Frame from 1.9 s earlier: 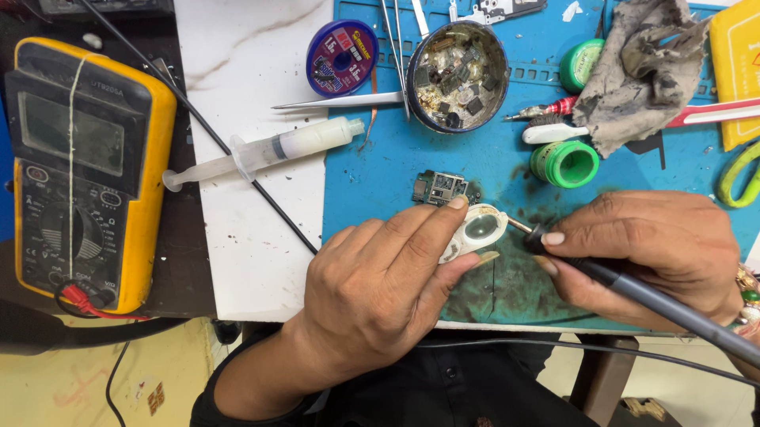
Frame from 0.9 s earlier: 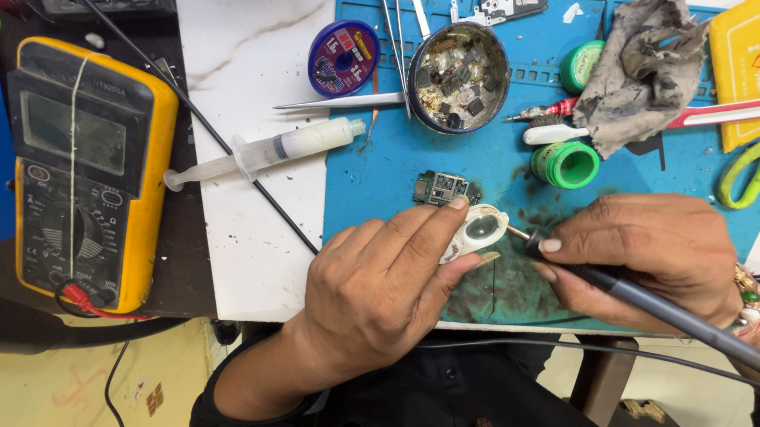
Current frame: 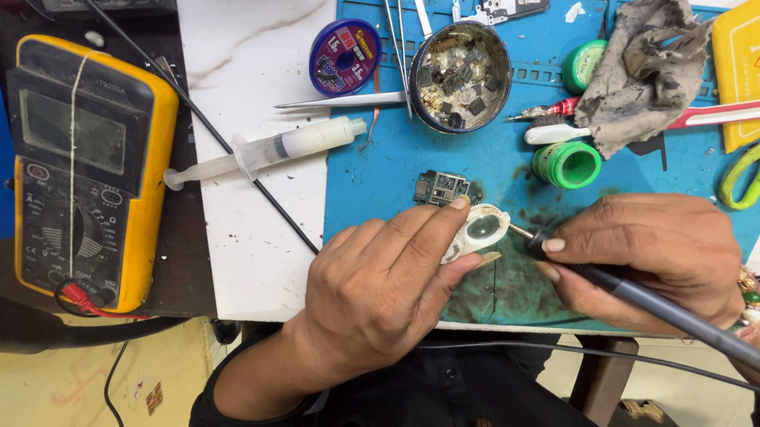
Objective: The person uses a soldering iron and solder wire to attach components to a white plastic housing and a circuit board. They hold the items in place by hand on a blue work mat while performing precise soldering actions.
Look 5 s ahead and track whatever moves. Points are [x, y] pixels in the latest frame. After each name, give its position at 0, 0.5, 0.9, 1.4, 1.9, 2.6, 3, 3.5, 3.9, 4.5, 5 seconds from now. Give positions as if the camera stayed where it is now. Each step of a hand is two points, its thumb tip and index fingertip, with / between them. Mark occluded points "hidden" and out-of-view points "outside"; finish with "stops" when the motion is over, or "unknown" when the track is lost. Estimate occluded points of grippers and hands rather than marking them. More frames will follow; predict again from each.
grey soldering iron: [631, 292] [649, 285] [639, 291] [599, 332] [674, 304] [642, 281] [642, 284] [637, 282] [637, 282] [652, 274] [639, 280]
white plastic magnifier loupe: [476, 231] [479, 231] [467, 230] [452, 221] [455, 223] [477, 236] stops
left hand: [472, 262]/[461, 199] [474, 261]/[462, 197] [466, 252]/[447, 200] [460, 242]/[431, 187] [463, 247]/[433, 188] [474, 262]/[456, 206] [476, 267]/[468, 206] stops
right hand: [551, 269]/[555, 241] [568, 255]/[586, 233] [564, 253]/[582, 238] [557, 293]/[544, 283] [591, 263]/[601, 249] [557, 262]/[574, 241] [559, 267]/[575, 241] [556, 267]/[568, 242] [557, 267]/[568, 240] [568, 256]/[585, 231] [556, 265]/[569, 239]

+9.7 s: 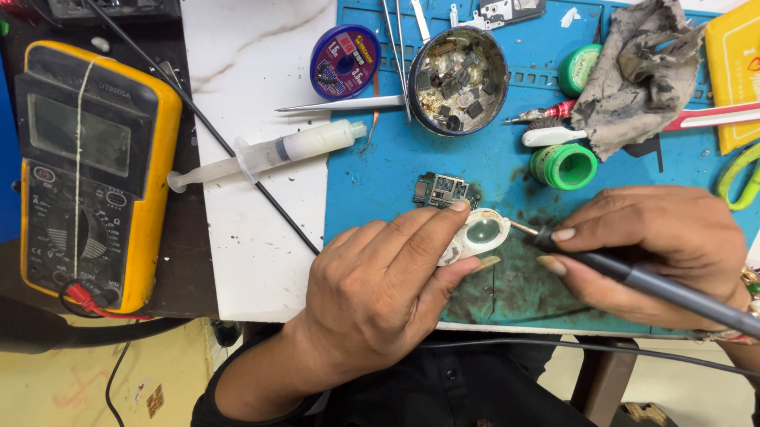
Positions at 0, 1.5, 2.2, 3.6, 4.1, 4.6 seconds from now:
grey soldering iron: [635, 278] [621, 301] [622, 284] stops
white plastic magnifier loupe: [476, 235] [449, 220] [490, 286] stops
left hand: [473, 263]/[460, 204] [457, 244]/[426, 188] [488, 306]/[476, 254] stops
right hand: [554, 261]/[568, 239] [538, 266]/[565, 242] stops

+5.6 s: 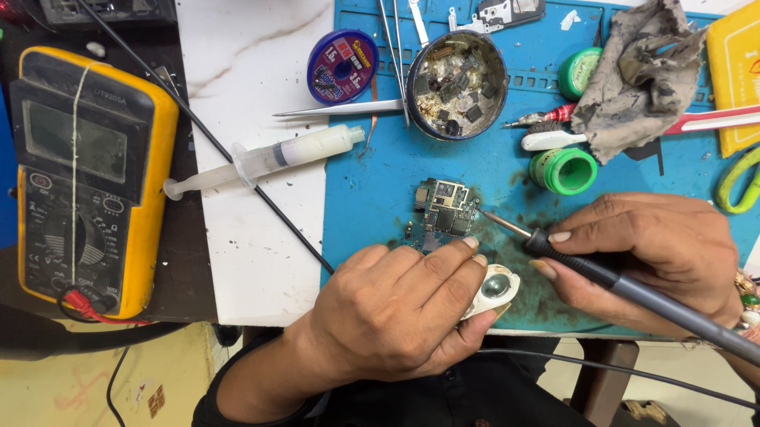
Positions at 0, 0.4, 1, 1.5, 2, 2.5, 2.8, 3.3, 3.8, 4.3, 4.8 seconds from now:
grey soldering iron: [622, 285] [622, 291] [621, 291] [622, 291] [622, 290] [642, 280] [608, 242] [586, 279] [572, 326] [620, 274] [611, 307]
white plastic magnifier loupe: [490, 291] [491, 291] [491, 291] [492, 291] [491, 290] [490, 291] [432, 223] hidden hidden hidden hidden
small circuit board: [444, 217] [444, 217] [444, 217] [444, 217] [444, 217] [444, 217] [444, 217] [423, 201] [435, 224] [444, 235] [443, 238]
left hand: [489, 310]/[477, 258] [489, 311]/[476, 258] [488, 309]/[477, 258] [488, 310]/[476, 258] [488, 310]/[476, 258] [489, 309]/[474, 259] [447, 239]/[416, 193] [419, 232]/[412, 172] [416, 268]/[422, 196] [414, 271]/[418, 209] [412, 272]/[411, 212]
right hand: [543, 266]/[564, 241] [545, 274]/[562, 246] [543, 276]/[558, 246] [544, 271]/[560, 245] [546, 269]/[562, 246] [563, 257]/[585, 230] [540, 220]/[555, 202] [520, 232]/[512, 218] [553, 291]/[518, 270] [539, 246]/[557, 214] [538, 251]/[563, 235]

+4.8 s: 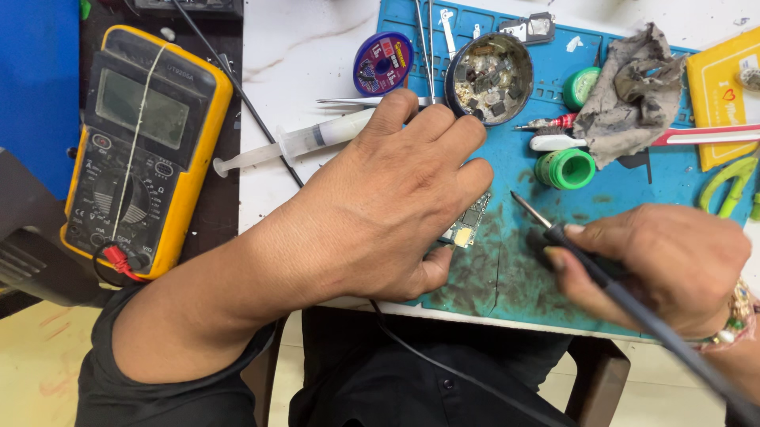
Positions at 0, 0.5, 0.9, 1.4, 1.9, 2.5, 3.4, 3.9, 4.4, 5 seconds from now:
grey soldering iron: [617, 293] [626, 299] [621, 281] [613, 285] [614, 287] [613, 282] [615, 281] [612, 293] [589, 313] [631, 268]
left hand: [436, 252]/[442, 193] [436, 250]/[441, 192] [435, 247]/[452, 190] [433, 245]/[452, 187] [437, 245]/[457, 186] [439, 246]/[455, 188] [435, 249]/[453, 190] stops
right hand: [551, 243]/[574, 228] [557, 261]/[577, 242] [556, 258]/[573, 236] [549, 265]/[563, 238] [551, 265]/[563, 241] [551, 262]/[567, 235] [553, 257]/[571, 231] [555, 257]/[560, 241] [562, 287]/[540, 281] [571, 241]/[589, 224]

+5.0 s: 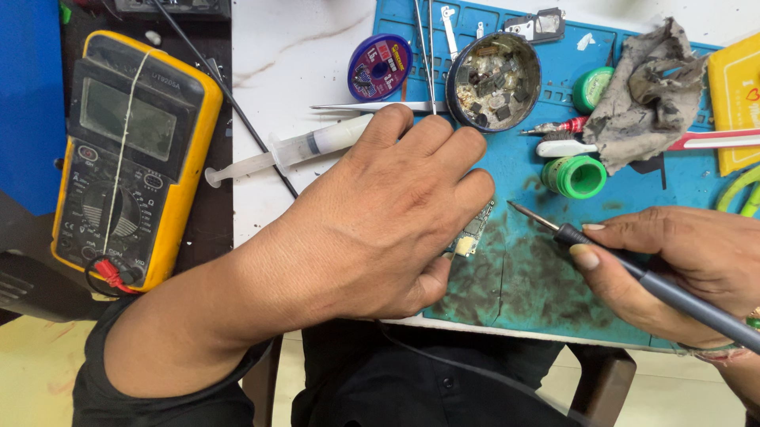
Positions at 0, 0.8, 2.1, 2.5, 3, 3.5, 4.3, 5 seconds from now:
grey soldering iron: [644, 276] [636, 302] [620, 301] stops
right hand: [580, 247]/[600, 230] [561, 265]/[584, 246] [550, 273]/[567, 251] [552, 272]/[570, 250] [548, 273]/[564, 253] [549, 273]/[565, 254] [551, 271]/[565, 251] [552, 270]/[568, 248]

